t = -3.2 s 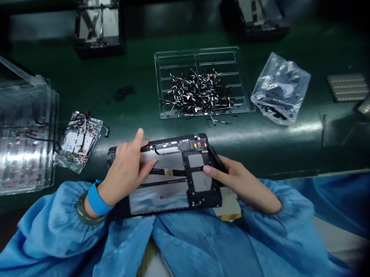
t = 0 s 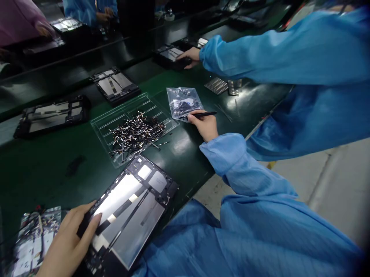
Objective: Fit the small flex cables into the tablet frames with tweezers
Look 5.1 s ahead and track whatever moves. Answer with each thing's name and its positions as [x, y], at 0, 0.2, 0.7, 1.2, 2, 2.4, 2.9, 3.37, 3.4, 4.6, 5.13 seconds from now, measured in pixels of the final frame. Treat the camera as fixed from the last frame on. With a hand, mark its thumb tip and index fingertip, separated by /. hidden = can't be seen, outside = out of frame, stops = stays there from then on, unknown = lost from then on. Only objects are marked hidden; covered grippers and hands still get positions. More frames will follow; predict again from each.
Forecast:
black tweezers: [202, 115] [201, 115] [201, 119] [114, 174] [111, 179] [111, 180] [115, 172] [110, 183] [110, 183] [125, 165] [124, 163]
black tablet frame with silver panel: [126, 215] [127, 215] [134, 214] [130, 233] [130, 233] [130, 233] [131, 226] [124, 232] stops
left hand: [98, 216]/[97, 206] [97, 216]/[96, 206] [103, 216]/[102, 202] [107, 201]/[108, 191] [105, 201]/[106, 199] [109, 203]/[108, 200] [99, 217]/[99, 206] [108, 213]/[114, 210] [108, 212]/[114, 210] [42, 246]/[42, 241] [56, 218]/[64, 213]
right hand: [188, 116]/[190, 115] [187, 117]/[188, 115] [181, 121]/[184, 121] [103, 185]/[110, 184] [101, 186]/[108, 186] [102, 183]/[110, 185] [100, 191]/[112, 185] [101, 191]/[112, 193] [101, 191]/[112, 193] [111, 183]/[119, 180] [110, 177]/[119, 174]

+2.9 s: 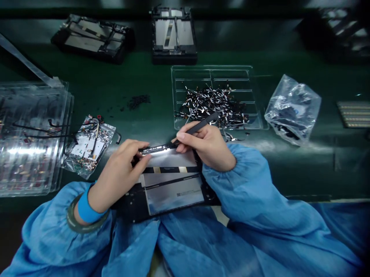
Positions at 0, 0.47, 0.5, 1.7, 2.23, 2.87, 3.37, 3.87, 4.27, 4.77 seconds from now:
black tweezers: [195, 129] [186, 135] [186, 135] [204, 128] [207, 125] [188, 136] [175, 124] [171, 127] [148, 120] [142, 95]
thin black flex cable: hidden hidden hidden hidden hidden [49, 86] [79, 102] [56, 101] [30, 94] [125, 120]
left hand: [150, 156]/[150, 147] [172, 161]/[175, 162] [172, 161]/[175, 161] [98, 145]/[96, 141] [109, 130]/[113, 131] [55, 90]/[56, 92] [85, 107]/[88, 110] [69, 104]/[75, 106] [54, 95]/[57, 100] [132, 125]/[140, 130]
right hand: [173, 136]/[176, 138] [176, 137]/[177, 145] [176, 137]/[177, 146] [176, 135]/[181, 138] [183, 129]/[186, 132] [178, 140]/[169, 141] [161, 126]/[160, 133] [160, 127]/[157, 131] [137, 123]/[134, 120] [118, 105]/[125, 111]

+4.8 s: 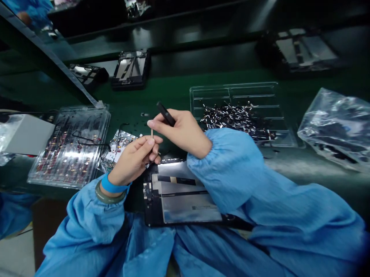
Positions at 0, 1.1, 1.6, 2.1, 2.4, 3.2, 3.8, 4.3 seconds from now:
black tweezers: [166, 115] [208, 133] [253, 135] [218, 176] [214, 185] [195, 180] [193, 181] [205, 185]
black tablet frame with silver panel: [131, 68] [131, 68] [119, 66] [114, 65] [139, 46] [220, 123] stops
thin black flex cable: [152, 135] [176, 140] [210, 131] [203, 152] [203, 158] [192, 159] [192, 160] [198, 163]
left hand: [158, 139]/[163, 143] [178, 152]/[183, 154] unknown
right hand: [148, 123]/[152, 127] [178, 132]/[175, 135] [217, 133]/[219, 135] [213, 159]/[206, 153] [210, 166]/[202, 160] [202, 166]/[195, 161] [202, 168]/[196, 163] [215, 172]/[204, 165]

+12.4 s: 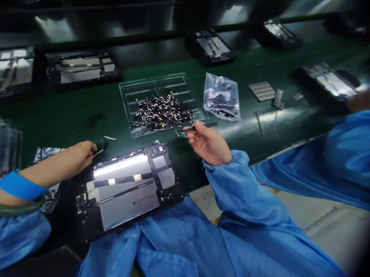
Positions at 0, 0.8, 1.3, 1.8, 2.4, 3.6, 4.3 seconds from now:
black tweezers: [200, 127] [136, 144] [138, 143] [141, 142] [128, 170] [127, 179] [110, 194]
thin black flex cable: [99, 152] [96, 159] [87, 159] [94, 157] [116, 151] [111, 157] [98, 165]
left hand: [95, 156]/[96, 157] [108, 165]/[111, 175] [92, 162]/[100, 160] [95, 166]/[101, 160] [117, 170]/[123, 169] [112, 168]/[124, 167] [93, 169]/[96, 165]
right hand: [194, 122]/[193, 126] [127, 141]/[128, 150] [119, 151]/[129, 150] [125, 147]/[128, 152] [119, 164]/[116, 160] [122, 173]/[120, 175] [108, 177]/[100, 178]

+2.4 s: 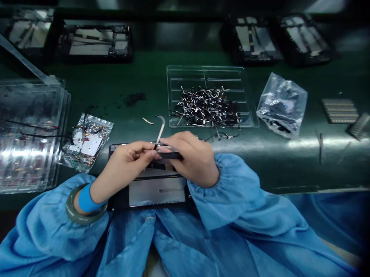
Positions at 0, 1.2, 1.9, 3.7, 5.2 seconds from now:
black tweezers: [170, 155] [171, 165] [155, 174] [170, 167] [176, 167]
thin black flex cable: [160, 132] [158, 138] [147, 142] [158, 148] [168, 149]
left hand: [158, 152]/[161, 153] [159, 149]/[165, 151] [142, 145]/[143, 142] [127, 162]/[136, 153] [148, 156]/[161, 151]
right hand: [162, 147]/[158, 142] [167, 157]/[164, 158] [155, 158]/[147, 155] [164, 158]/[163, 148] [186, 154]/[176, 151]

